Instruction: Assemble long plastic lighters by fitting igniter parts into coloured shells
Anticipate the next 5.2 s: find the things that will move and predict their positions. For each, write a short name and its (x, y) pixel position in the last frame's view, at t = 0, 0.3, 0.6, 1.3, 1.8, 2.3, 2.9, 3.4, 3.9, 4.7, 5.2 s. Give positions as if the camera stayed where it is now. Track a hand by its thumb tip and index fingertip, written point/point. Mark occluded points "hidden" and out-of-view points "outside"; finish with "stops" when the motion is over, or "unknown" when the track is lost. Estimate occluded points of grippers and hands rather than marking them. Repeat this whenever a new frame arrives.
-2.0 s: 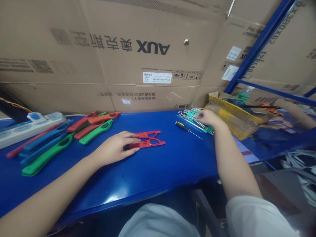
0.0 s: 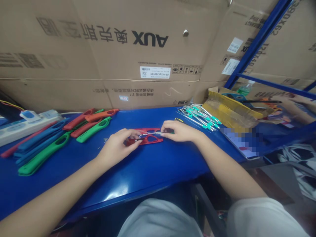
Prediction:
metal igniter tube with white wires: (159, 133) (159, 131) (158, 131) (158, 134) (158, 134) (157, 134) (158, 135) (156, 142) (163, 150) (158, 137) (159, 141)
red lighter shell half: (146, 140) (146, 140) (146, 140) (146, 140) (146, 140) (146, 140) (146, 140) (146, 140) (142, 140) (140, 142) (140, 144)
left hand: (141, 141)/(140, 138) (141, 141)/(143, 138) (140, 136)/(143, 135) (143, 144)/(146, 140) (140, 142)/(145, 139) (141, 142)/(145, 139) (140, 133)/(142, 133) (138, 145)/(142, 140) (133, 146)/(142, 139) (131, 146)/(139, 138) (134, 146)/(139, 137)
right hand: (161, 136)/(162, 136) (160, 137)/(157, 132) (159, 133)/(158, 134) (158, 135)/(154, 136) (159, 135)/(155, 134) (155, 136)/(155, 137) (154, 137)/(154, 140) (154, 141)/(153, 143) (161, 153)/(161, 150) (162, 140)/(156, 137) (162, 142)/(158, 141)

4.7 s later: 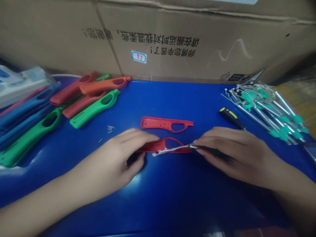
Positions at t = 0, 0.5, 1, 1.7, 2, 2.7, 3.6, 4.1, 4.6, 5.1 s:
metal igniter tube with white wires: (195, 147) (195, 151) (196, 151) (196, 150) (197, 150) (195, 151) (196, 150) (196, 147) (194, 148) (199, 153)
red lighter shell half: (162, 146) (160, 148) (160, 148) (160, 147) (160, 147) (158, 149) (159, 148) (160, 147) (158, 147) (159, 152)
left hand: (146, 153)/(161, 142) (152, 155)/(161, 140) (151, 153)/(160, 142) (151, 152)/(161, 141) (151, 152)/(161, 140) (153, 153)/(159, 143) (153, 157)/(162, 145) (151, 158)/(161, 145) (151, 154)/(161, 137) (154, 159)/(165, 144)
right hand: (202, 153)/(192, 147) (200, 154)/(192, 151) (200, 154)/(193, 151) (200, 150)/(193, 152) (200, 151)/(197, 156) (170, 143)/(168, 144) (171, 144)/(173, 148) (176, 152)/(169, 148) (181, 144)/(174, 145) (178, 146)/(179, 150)

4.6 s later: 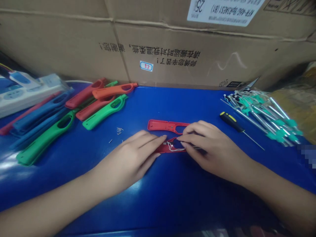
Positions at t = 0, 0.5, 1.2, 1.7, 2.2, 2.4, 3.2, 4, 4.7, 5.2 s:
metal igniter tube with white wires: (198, 148) (203, 152) (202, 152) (203, 153) (202, 153) (203, 156) (204, 159) (200, 150) (199, 151) (200, 153)
red lighter shell half: (165, 147) (167, 152) (168, 154) (170, 159) stops
left hand: (158, 154)/(168, 138) (161, 158)/(171, 144) (170, 150)/(173, 158) (172, 150)/(173, 156) (172, 147)/(168, 159) (172, 146)/(169, 162) (170, 144)/(164, 161) (167, 139)/(162, 155) (169, 148)/(172, 145) (170, 150)/(174, 149)
right hand: (186, 144)/(179, 145) (183, 146)/(184, 150) (181, 151)/(179, 150) (190, 157)/(187, 152) (178, 153)/(181, 158) (179, 155)/(181, 160) (197, 161)/(196, 155) (190, 151)/(187, 148) (177, 150)/(176, 155) (175, 156)/(178, 154)

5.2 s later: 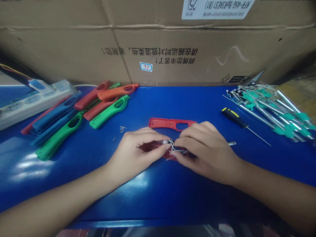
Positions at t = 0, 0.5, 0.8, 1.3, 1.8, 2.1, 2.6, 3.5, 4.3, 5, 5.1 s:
left hand: (169, 145)/(173, 144) (170, 148)/(171, 147) (170, 152)/(175, 151) (172, 154)/(174, 148) (167, 147)/(174, 144) (168, 147)/(170, 160) (170, 148)/(172, 162) (170, 148)/(172, 165) (171, 147)/(172, 157) (170, 147)/(172, 152) (169, 147)/(171, 152)
right hand: (174, 151)/(177, 149) (181, 150)/(177, 154) (179, 148)/(182, 157) (181, 145)/(181, 151) (185, 151)/(180, 159) (184, 152)/(179, 157) (179, 153)/(175, 156) (181, 153)/(177, 158) (184, 160)/(176, 161) (175, 151)/(178, 155) (176, 152)/(178, 157)

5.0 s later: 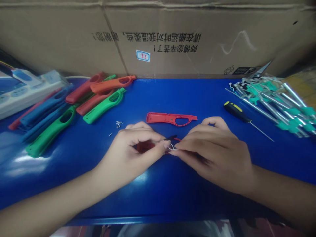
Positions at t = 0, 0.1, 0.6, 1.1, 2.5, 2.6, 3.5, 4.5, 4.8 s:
left hand: (168, 144)/(170, 149) (168, 143)/(170, 149) (167, 147)/(167, 147) (169, 149)/(170, 149) (167, 147)/(169, 146) (167, 146)/(169, 144) (166, 144)/(170, 143) (173, 147)/(174, 153) (163, 131)/(164, 150)
right hand: (174, 148)/(177, 152) (175, 149)/(177, 154) (172, 153)/(173, 158) (172, 155)/(173, 164) (172, 152)/(173, 157) (173, 152)/(173, 155) (182, 145)/(179, 146) (178, 145)/(176, 151) (178, 140)/(178, 143)

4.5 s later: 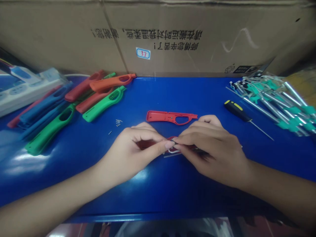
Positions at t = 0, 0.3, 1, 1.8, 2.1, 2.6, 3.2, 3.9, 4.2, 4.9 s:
metal igniter tube with white wires: (202, 147) (202, 146) (202, 147) (200, 145) (199, 142) (198, 139) (198, 140) (199, 140) (200, 141) (198, 140)
left hand: (173, 145)/(174, 151) (164, 129)/(164, 148) (173, 150)/(175, 150) (160, 150)/(166, 138) (162, 151)/(167, 139) (163, 152)/(167, 139) (162, 151)/(167, 140) (162, 152)/(170, 144) (164, 151)/(168, 146) (157, 155)/(166, 146)
right hand: (178, 143)/(177, 149) (179, 138)/(179, 142) (177, 140)/(176, 144) (176, 143)/(173, 146) (177, 141)/(173, 144) (176, 141)/(173, 144) (176, 140)/(174, 145) (178, 141)/(175, 146) (178, 140)/(174, 143) (176, 152)/(172, 146)

